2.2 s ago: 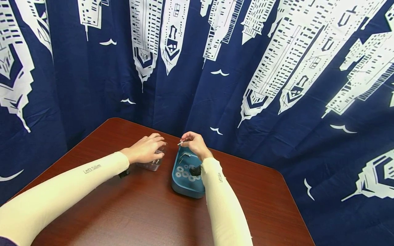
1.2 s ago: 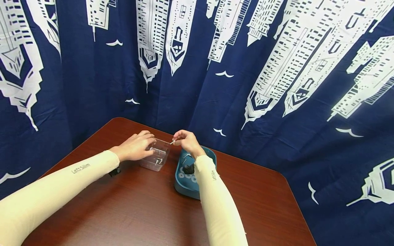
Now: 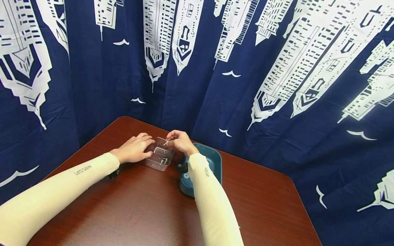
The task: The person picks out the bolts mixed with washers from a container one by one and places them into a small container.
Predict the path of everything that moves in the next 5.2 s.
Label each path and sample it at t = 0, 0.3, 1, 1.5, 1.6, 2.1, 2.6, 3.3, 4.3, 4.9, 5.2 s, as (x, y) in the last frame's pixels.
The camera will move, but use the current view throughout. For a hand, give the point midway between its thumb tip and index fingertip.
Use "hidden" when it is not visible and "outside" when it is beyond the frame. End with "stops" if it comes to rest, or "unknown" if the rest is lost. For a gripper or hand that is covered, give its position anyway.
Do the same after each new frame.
small silver bolt: (166, 143) (165, 143) (164, 154) (164, 154) (164, 154) (164, 154) (164, 154) hidden hidden hidden hidden
left hand: (157, 147) (157, 148) (157, 147) (157, 147) (157, 147) (157, 147) (159, 147) (174, 149) (193, 154) stops
right hand: (171, 142) (170, 142) (172, 141) (181, 143) (183, 143) (190, 145) (196, 146) (202, 149) (206, 151) stops

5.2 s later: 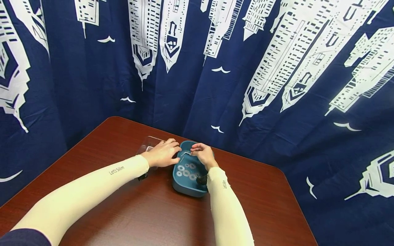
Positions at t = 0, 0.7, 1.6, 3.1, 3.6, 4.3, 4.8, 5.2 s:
small silver bolt: (188, 152) (188, 152) (188, 154) (188, 154) (188, 152) (187, 148) (184, 144) (180, 141)
left hand: (185, 155) (185, 155) (185, 155) (185, 155) (185, 156) (180, 153) (168, 150) (161, 148)
right hand: (196, 151) (195, 152) (194, 155) (195, 155) (195, 153) (194, 148) (191, 145) (187, 141)

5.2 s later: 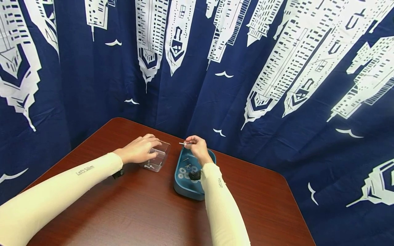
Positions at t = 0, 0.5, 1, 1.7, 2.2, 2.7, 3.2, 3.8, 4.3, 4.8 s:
small silver bolt: (183, 143) (176, 141) (171, 141) (165, 142) (162, 154) (162, 154) (162, 154) (162, 154) (162, 154) hidden
left hand: (164, 150) (156, 148) (153, 149) (153, 149) (153, 149) (153, 150) (153, 149) (159, 147) (167, 149) (175, 151)
right hand: (189, 144) (183, 141) (178, 140) (172, 142) (170, 142) (174, 142) (181, 143) (187, 144) (192, 148) (197, 151)

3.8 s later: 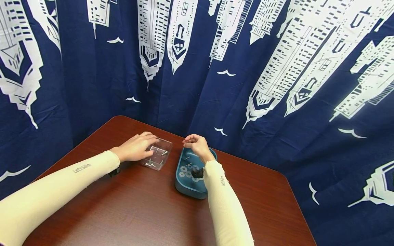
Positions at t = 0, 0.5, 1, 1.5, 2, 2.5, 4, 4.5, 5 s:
left hand: (161, 146) (168, 148) (177, 150) (184, 153) (190, 157) stops
right hand: (189, 143) (194, 146) (198, 150) (199, 153) (197, 157) (196, 159) stops

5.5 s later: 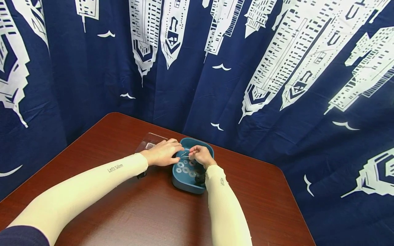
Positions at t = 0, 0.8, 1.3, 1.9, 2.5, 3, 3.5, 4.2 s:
thin silver bolt: (187, 156) (186, 149) (185, 145) (180, 142) (176, 141) (172, 140) (167, 139) (162, 139)
left hand: (186, 155) (180, 151) (172, 148) (164, 145) (157, 144) (152, 143) (149, 143) (149, 145)
right hand: (194, 155) (194, 148) (193, 145) (188, 141) (184, 140) (180, 139) (175, 139) (170, 139)

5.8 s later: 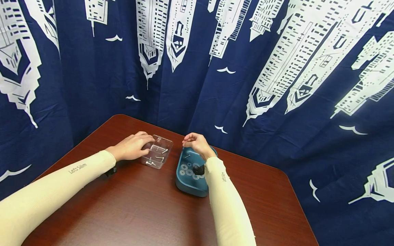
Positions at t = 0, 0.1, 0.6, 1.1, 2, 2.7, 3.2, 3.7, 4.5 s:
left hand: (156, 146) (157, 146) (165, 146) (174, 149) (189, 155) stops
right hand: (188, 143) (189, 143) (195, 146) (198, 148) (199, 151) (197, 153) (195, 155) stops

